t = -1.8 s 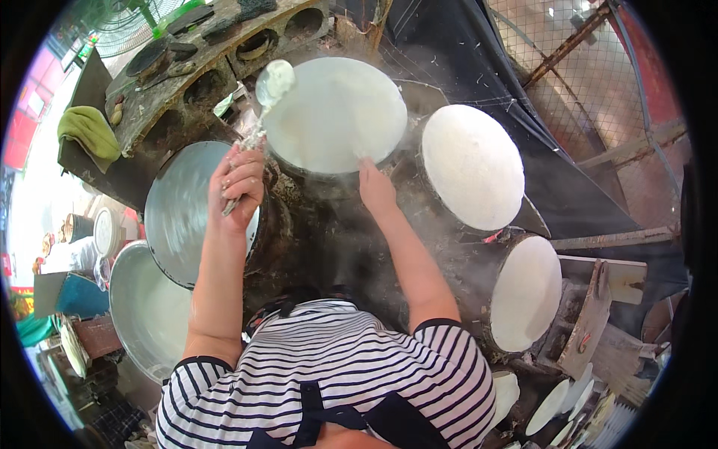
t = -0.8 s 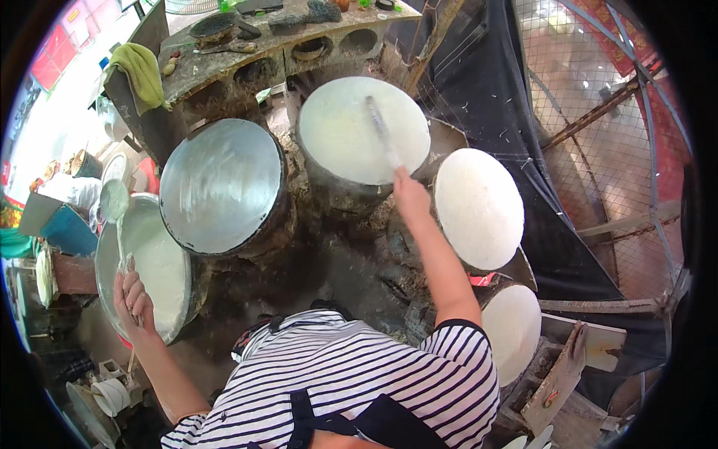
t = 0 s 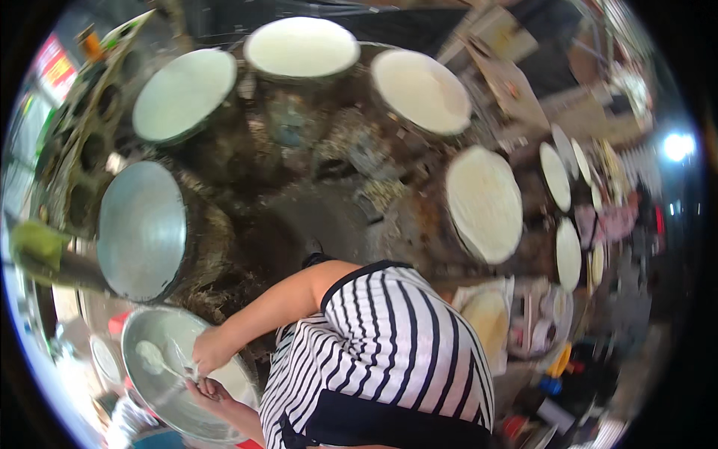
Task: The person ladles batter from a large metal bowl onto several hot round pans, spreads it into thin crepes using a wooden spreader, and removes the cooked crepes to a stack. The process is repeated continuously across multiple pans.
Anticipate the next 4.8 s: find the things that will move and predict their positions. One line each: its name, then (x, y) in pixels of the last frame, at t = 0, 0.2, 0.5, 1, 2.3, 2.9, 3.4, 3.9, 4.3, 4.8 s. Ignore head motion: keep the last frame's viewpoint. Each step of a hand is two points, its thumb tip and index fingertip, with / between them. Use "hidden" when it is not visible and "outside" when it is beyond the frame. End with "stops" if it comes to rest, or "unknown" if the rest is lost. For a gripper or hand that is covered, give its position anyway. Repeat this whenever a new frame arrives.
metal ladle: (168, 369) (189, 382) (192, 374) (211, 380) (209, 390) (212, 381) (229, 394) (220, 383) (227, 379) (225, 376)
long flat spreader with wooden handle: (185, 361) (206, 387) (203, 370) (218, 375) (217, 383) (217, 382) (251, 388) (199, 356) (198, 352) (198, 348)
pale thin crepe: (485, 204) (485, 204) (480, 197) (549, 195) (472, 325) (472, 325) hidden hidden hidden hidden
left hand: (187, 383)/(189, 377) (197, 395)/(207, 398) (202, 375)/(207, 385) (220, 380)/(221, 385) (221, 389)/(214, 381) (215, 397)/(209, 385) (240, 402)/(247, 398) (232, 377)/(238, 374) (248, 373)/(250, 374) (241, 366)/(244, 364)
right hand: (203, 361)/(205, 356) (286, 253)/(288, 243) (461, 228)/(466, 220) (566, 236)/(559, 235) (512, 234)/(512, 235) (489, 264)/(490, 265) (331, 303)/(325, 298) (222, 340)/(226, 336) (205, 331)/(207, 327) (207, 327)/(209, 322)

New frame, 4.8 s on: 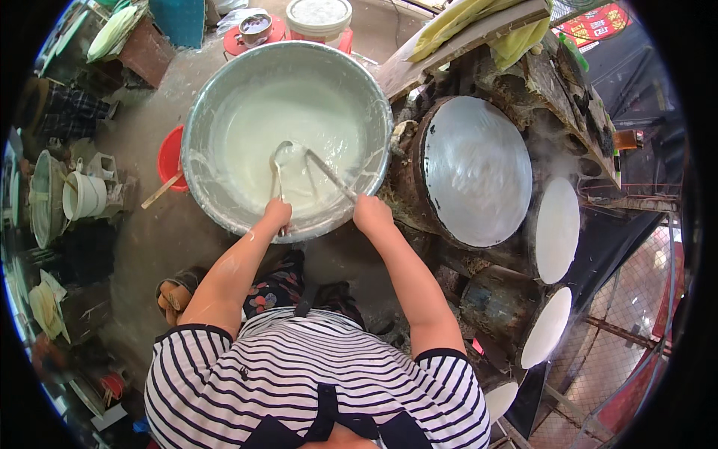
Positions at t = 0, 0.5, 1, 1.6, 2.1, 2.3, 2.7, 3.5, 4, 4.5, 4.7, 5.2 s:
metal ladle: (278, 180) (287, 178) (283, 171) (295, 138) (265, 183) (309, 196) (523, 191) (508, 165) (494, 134) (460, 121) (436, 127) (379, 136)
long flat spreader with wooden handle: (333, 177) (335, 200) (339, 179) (366, 153) (390, 131) (478, 113) (512, 235) (510, 208) (505, 180) (516, 179) (496, 165) (496, 166)
left hand: (289, 207)/(289, 210) (292, 199)/(292, 204) (296, 204)/(295, 206) (291, 169)/(287, 179) (255, 200)/(258, 212) (292, 224)/(288, 240) (496, 213)/(486, 227) (473, 191)/(479, 172) (465, 184)/(466, 163) (446, 180)/(443, 183) (425, 181)/(422, 188) (380, 185)/(375, 192)
right hand: (360, 207)/(363, 208) (359, 221)/(360, 227) (355, 203)/(359, 206) (412, 185)/(411, 184) (480, 181)/(475, 163) (483, 207)/(485, 195) (488, 266)/(484, 263) (486, 242)/(487, 232) (484, 223)/(486, 214) (495, 215)/(495, 208) (484, 208)/(483, 198) (485, 204)/(484, 195)

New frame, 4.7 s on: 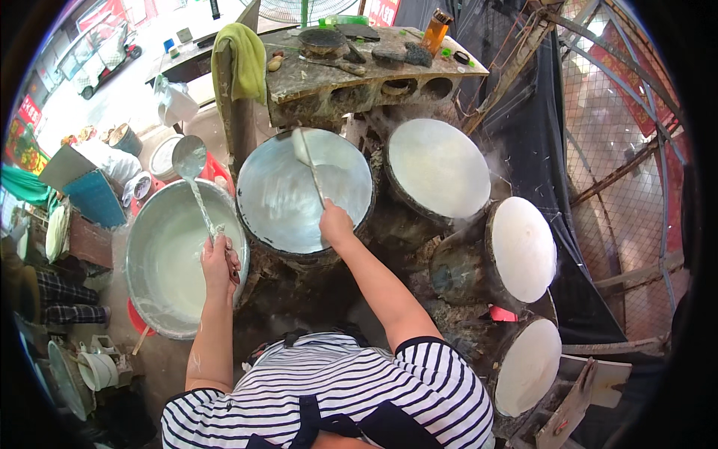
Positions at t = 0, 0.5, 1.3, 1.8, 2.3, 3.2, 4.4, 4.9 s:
metal ladle: (200, 200) (180, 229) (189, 276) (199, 291) (191, 308) (191, 304) (192, 306) (204, 302)
long flat spreader with wooden handle: (313, 174) (314, 175) (286, 188) (296, 197) (300, 197) (262, 240) (320, 259) (333, 261)
left hand: (220, 235)/(224, 240) (201, 256)/(204, 262) (216, 295)/(215, 294) (220, 313)/(222, 315) (215, 327)/(221, 333) (208, 327)/(210, 334) (209, 325)/(211, 332) (221, 320)/(224, 326)
right hand: (330, 212)/(328, 205) (329, 208)/(326, 202) (327, 210)/(321, 204) (342, 198)/(333, 196) (349, 180)/(337, 180) (273, 263)/(270, 271) (325, 281)/(317, 298) (344, 276)/(337, 295)

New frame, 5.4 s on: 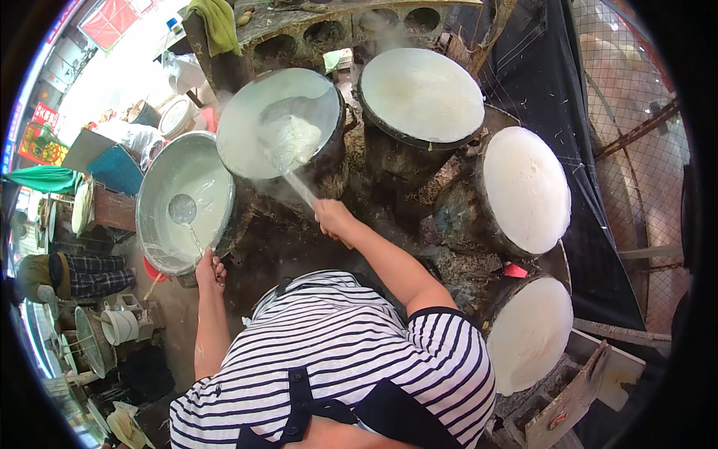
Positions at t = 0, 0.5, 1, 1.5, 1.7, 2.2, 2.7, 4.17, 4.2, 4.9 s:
metal ladle: (192, 233) (196, 234) (189, 241) (190, 237) (189, 233) (185, 208) (193, 188) (164, 153) (158, 154) (158, 211)
long flat spreader with wooden handle: (294, 182) (323, 149) (321, 112) (328, 106) (339, 118) (305, 119) (320, 107) (311, 121) (303, 128) (300, 154)
left hand: (208, 247)/(212, 253) (211, 249)/(216, 253) (205, 257)/(210, 262) (205, 256)/(209, 262) (205, 249)/(208, 255) (201, 235)/(206, 239) (207, 218)/(210, 224) (153, 185)/(163, 174) (149, 187)/(160, 175) (155, 244)/(166, 233)
right hand: (320, 196)/(323, 210) (340, 171)/(350, 181) (350, 142)/(359, 148) (341, 146)/(342, 129) (343, 150)/(347, 132) (327, 161)/(331, 145) (341, 153)/(339, 132) (321, 163)/(328, 150) (317, 169)/(324, 155) (310, 174)/(312, 164)

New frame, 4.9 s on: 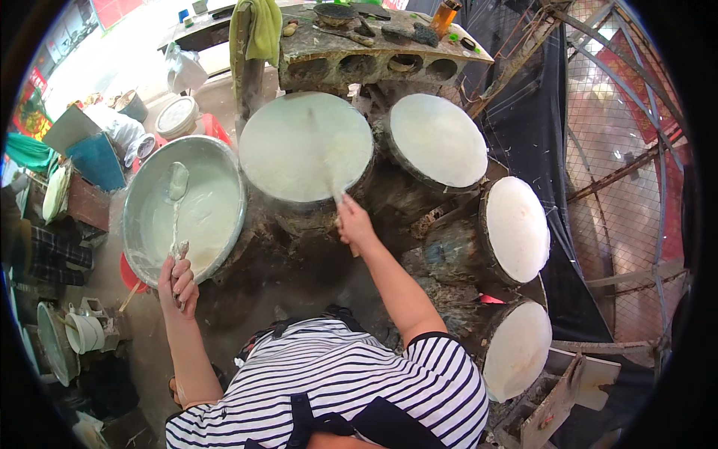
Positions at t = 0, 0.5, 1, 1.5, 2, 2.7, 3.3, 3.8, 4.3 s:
metal ladle: (176, 219) (176, 225) (177, 228) (198, 225) (207, 214) (212, 230) (204, 244) (212, 259) (208, 267)
long flat spreader with wooden handle: (332, 182) (377, 160) (364, 163) (201, 249) (214, 221) (219, 237) (218, 253) (228, 268) (223, 272)
thin crepe with browned center: (517, 350) (517, 350) (517, 350) (517, 350) (504, 344) (528, 345) (537, 220) (496, 238) (515, 232)
left hand: (169, 257)/(184, 246) (172, 260)/(183, 257) (172, 255)/(181, 255) (193, 241)/(203, 237) (209, 217)/(218, 211) (211, 229)/(215, 228) (209, 246)/(213, 248) (210, 265)/(212, 277) (207, 272)/(211, 284)
right hand: (342, 203)/(341, 192) (384, 203)/(391, 186) (358, 204)/(365, 190) (302, 268)/(306, 262) (516, 391)/(515, 397) (558, 367)/(560, 368) (594, 242)/(590, 241) (540, 258)/(538, 259) (503, 191)/(496, 177)

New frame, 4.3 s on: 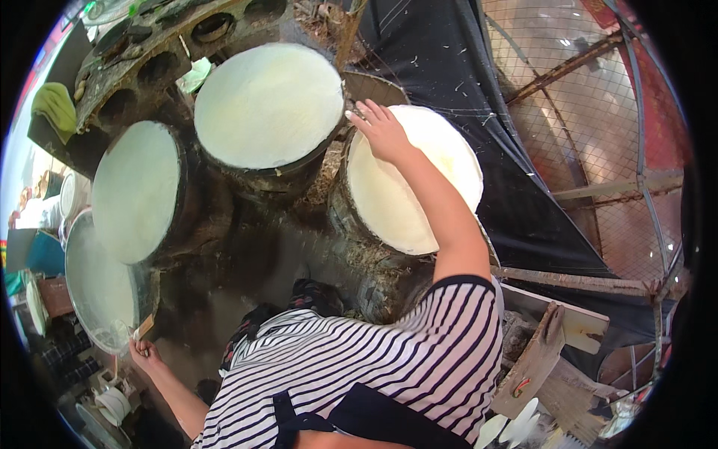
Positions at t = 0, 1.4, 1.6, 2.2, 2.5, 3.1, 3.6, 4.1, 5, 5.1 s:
metal ladle: (127, 336) (102, 286) (105, 298) (113, 324) (107, 304) (114, 327) (117, 310) (128, 300) (42, 337) (67, 333)
long flat spreader with wooden handle: (138, 333) (111, 290) (117, 299) (121, 324) (113, 310) (121, 342) (116, 293) (132, 297) hidden (42, 324)
thin crepe with browned center: (415, 180) outside outside outside outside hidden hidden hidden hidden hidden
left hand: (129, 339)/(134, 349) (104, 289)/(105, 290) (107, 296)/(106, 299) (119, 329)/(118, 327) (106, 309)/(109, 303) (124, 338)/(128, 341) (128, 323)/(132, 325) (139, 311)/(141, 314) (55, 350)/(58, 351) (75, 344)/(78, 347)
right hand: (376, 133)/(358, 117) outside outside outside outside (132, 352)/(134, 354) (125, 291)/(130, 290) (144, 303)/(149, 302) unknown

